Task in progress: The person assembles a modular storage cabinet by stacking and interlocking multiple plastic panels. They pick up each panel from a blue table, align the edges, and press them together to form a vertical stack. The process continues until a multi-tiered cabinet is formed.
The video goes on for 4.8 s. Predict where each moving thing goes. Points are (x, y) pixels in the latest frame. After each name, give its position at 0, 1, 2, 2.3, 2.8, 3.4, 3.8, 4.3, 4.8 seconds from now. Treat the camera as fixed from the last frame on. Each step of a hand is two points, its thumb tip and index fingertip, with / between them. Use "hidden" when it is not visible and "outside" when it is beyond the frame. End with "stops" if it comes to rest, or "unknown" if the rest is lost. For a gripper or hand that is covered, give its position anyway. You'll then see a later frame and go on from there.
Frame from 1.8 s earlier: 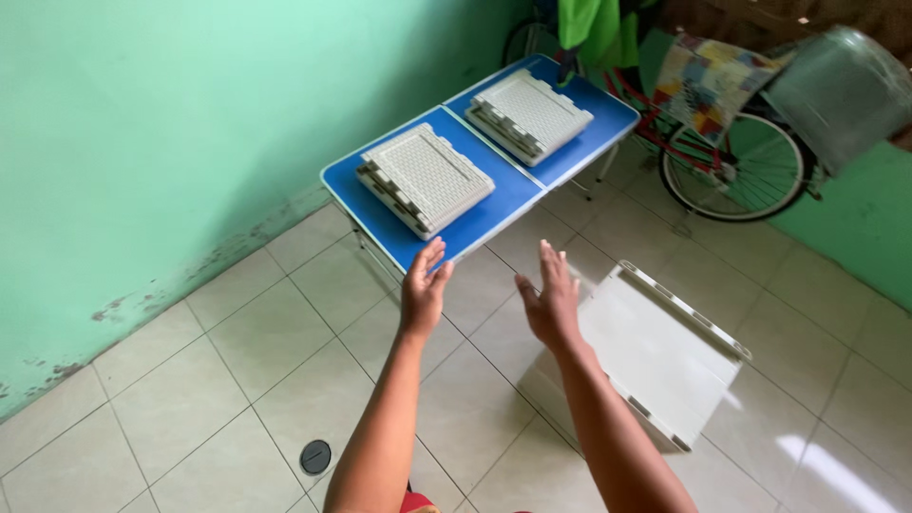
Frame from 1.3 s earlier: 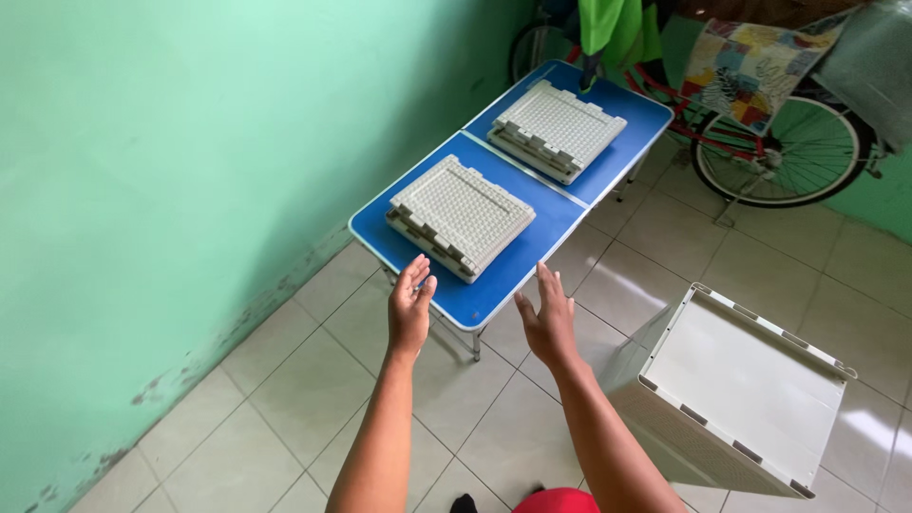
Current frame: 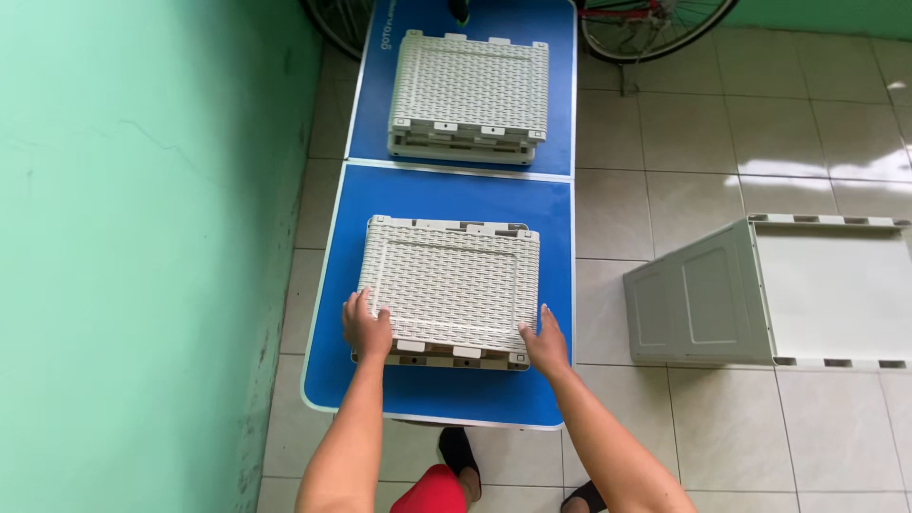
white woven plastic panel: (450, 285) (499, 236) outside outside outside outside outside outside outside
left hand: (387, 308)/(365, 287) (412, 269)/(379, 253) outside outside outside outside outside (871, 349)/(848, 322) (854, 335)/(815, 307)
right hand: (520, 323)/(547, 303) (605, 291)/(613, 271) outside outside outside outside outside outside outside

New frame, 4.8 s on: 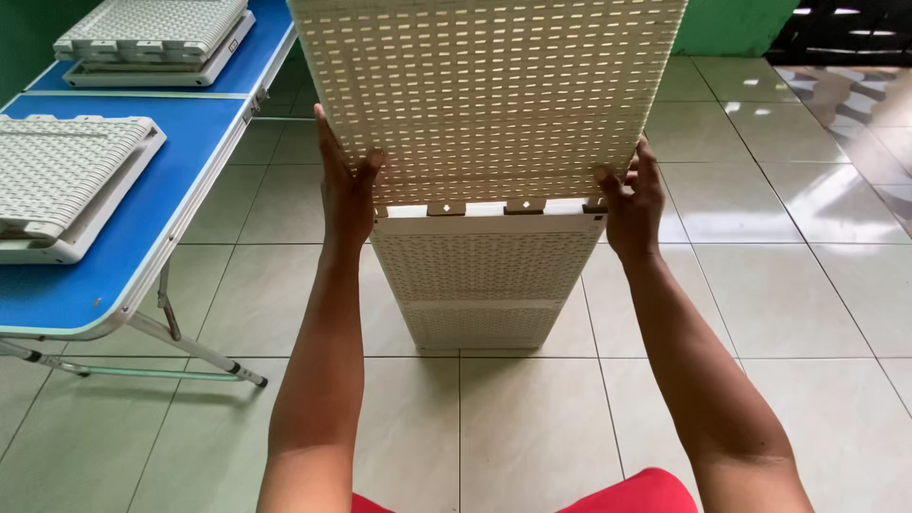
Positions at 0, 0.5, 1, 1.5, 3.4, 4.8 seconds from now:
white woven plastic panel: (487, 93) (485, 100) (498, 100) (491, 97) (488, 127) (466, 206)
left hand: (383, 146)/(314, 104) (371, 153)/(329, 116) (375, 163)/(337, 124) (374, 167)/(348, 136) outside outside
right hand: (596, 165)/(632, 127) (597, 169)/(635, 128) (606, 170)/(641, 131) (605, 176)/(626, 142) outside outside

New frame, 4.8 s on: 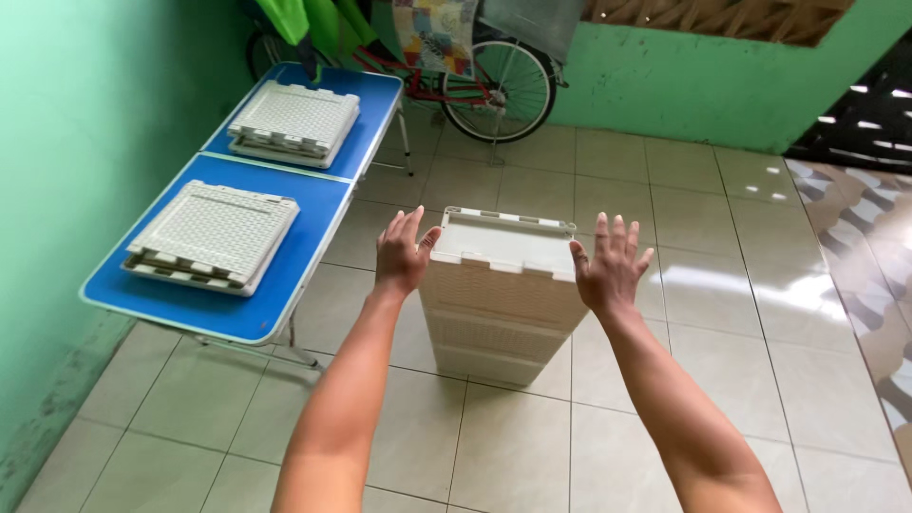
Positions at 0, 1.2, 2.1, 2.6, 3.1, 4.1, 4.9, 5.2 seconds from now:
white woven plastic panel: (211, 231) (211, 231) (211, 231) (234, 233) (223, 211) (388, 187) (661, 183) (760, 120)
left hand: (439, 233)/(419, 211) (6, 291)/(4, 272) (149, 209)/(143, 195) (177, 234)/(168, 215) (165, 219)/(149, 198) (294, 193)/(278, 144) (553, 180)/(543, 133) (647, 139)/(628, 100)
right hand: (571, 245)/(603, 217) (201, 243)/(228, 196) (218, 214)/(241, 196) (254, 248)/(286, 244) (234, 228)/(266, 224) (391, 302)/(443, 303) (728, 293)/(785, 308) (862, 195)/(882, 211)

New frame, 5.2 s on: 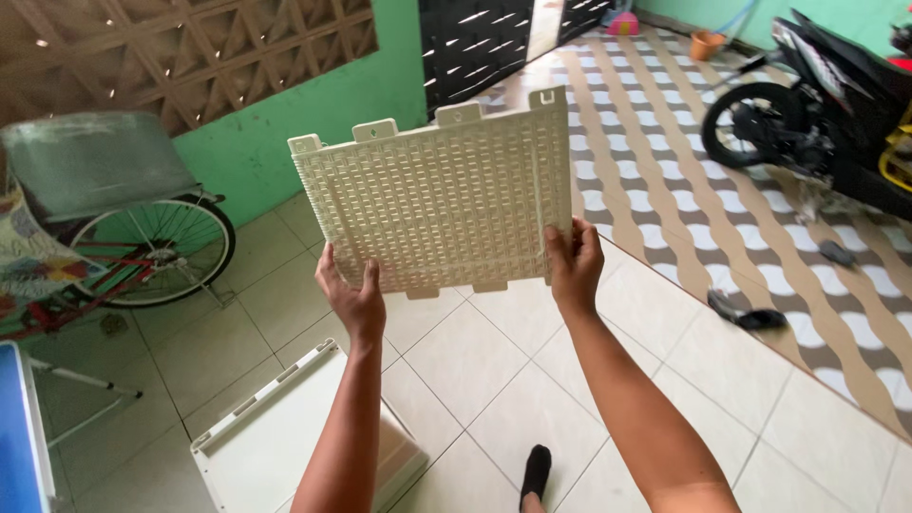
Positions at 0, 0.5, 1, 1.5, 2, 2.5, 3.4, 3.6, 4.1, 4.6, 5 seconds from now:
white woven plastic panel: (442, 202) (421, 154) (330, 120) (251, 86) (171, 96) (97, 147) (204, 230) (210, 228) (212, 218) (221, 274) (233, 305)
left hand: (374, 263)/(328, 244) (436, 154)/(428, 109) (325, 114)/(310, 101) (245, 75)/(223, 80) (170, 120)/(155, 129) (119, 165)/(116, 178) (263, 200)/(287, 203) (277, 216)/(300, 218) (287, 217)/(312, 220) (300, 224)/(327, 224) (305, 253)/(335, 251)
right hand: (548, 232)/(559, 226) (457, 148)/(472, 135) (340, 107)/(345, 90) (247, 68)/(236, 48) (159, 55)/(126, 24) (50, 108)/(9, 99) (126, 254)/(120, 279) (115, 230)/(98, 265) (45, 224)/outside (119, 310)/(116, 356) (144, 349)/(142, 389)

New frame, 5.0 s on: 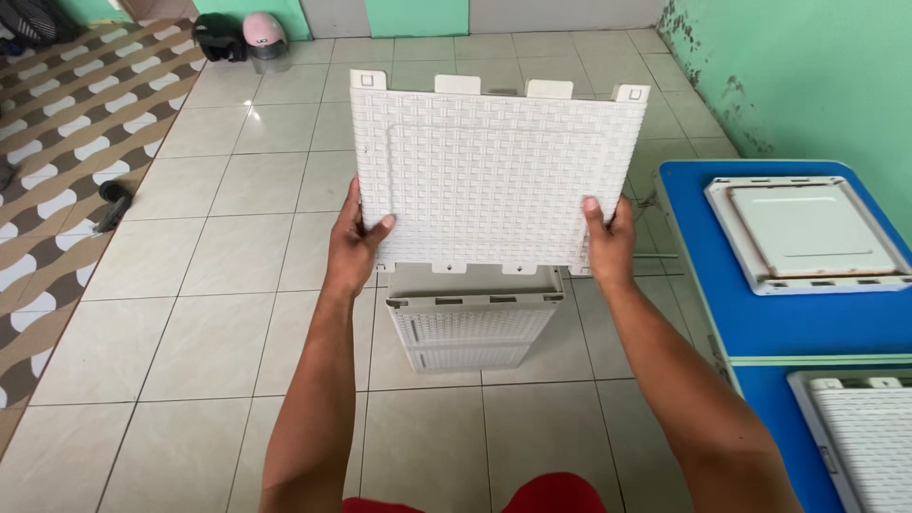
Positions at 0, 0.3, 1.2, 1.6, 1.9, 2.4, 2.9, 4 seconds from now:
white woven plastic panel: (492, 178) (480, 188) (464, 176) (470, 176) (473, 178) (472, 183) (471, 170) (464, 212)
left hand: (392, 217)/(362, 173) (396, 241)/(365, 205) (379, 244)/(352, 218) (372, 245)/(351, 222) (372, 249)/(352, 225) (364, 219)/(349, 187) (374, 251)/(372, 239) (380, 129)/(359, 130)
right hand: (588, 197)/(596, 190) (566, 215)/(570, 207) (538, 244)/(571, 204) (545, 248)/(572, 220) (548, 250)/(575, 225) (582, 207)/(582, 190) (561, 247)/(557, 237) (564, 112)/(575, 120)

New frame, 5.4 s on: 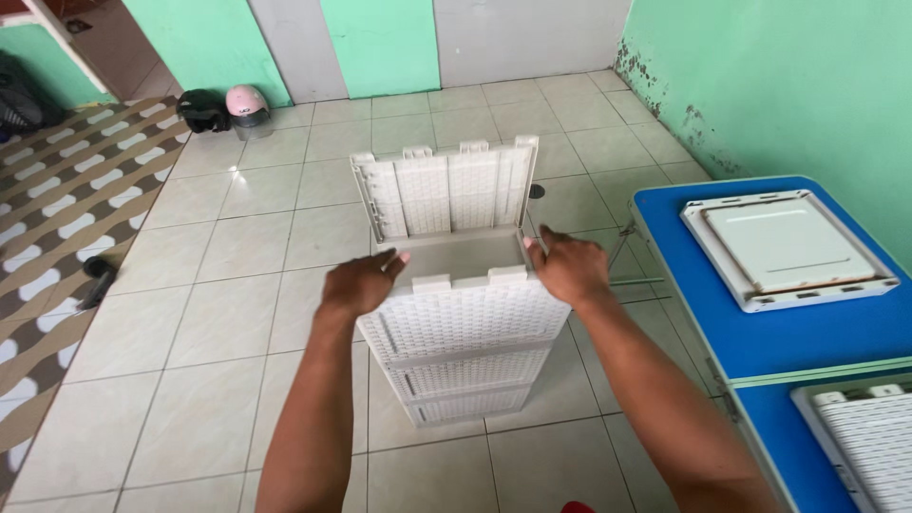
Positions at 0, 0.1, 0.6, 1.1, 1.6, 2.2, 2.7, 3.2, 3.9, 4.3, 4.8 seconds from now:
white woven plastic panel: (463, 316) (464, 318) (464, 367) stops
smooth glossy white plastic panel: (784, 242) (784, 242) (784, 242) (784, 242) (784, 242) (784, 242) (784, 242) (789, 260) (818, 215) outside outside
left hand: (406, 255)/(392, 251) (409, 259)/(393, 253) (549, 228)/(527, 189) (733, 170)/(719, 144) (840, 190)/(827, 178) (820, 184)/(799, 181) (729, 243)/(719, 240) (737, 253)/(723, 249) (743, 205)/(716, 209) (820, 120)/(758, 113) (829, 103)/(754, 38)
right hand: (530, 242)/(544, 228) (536, 241)/(551, 216) (650, 256)/(689, 206) (870, 229)/outside outside outside (855, 276)/(885, 275) (842, 285)/(872, 289) (906, 235)/outside outside outside

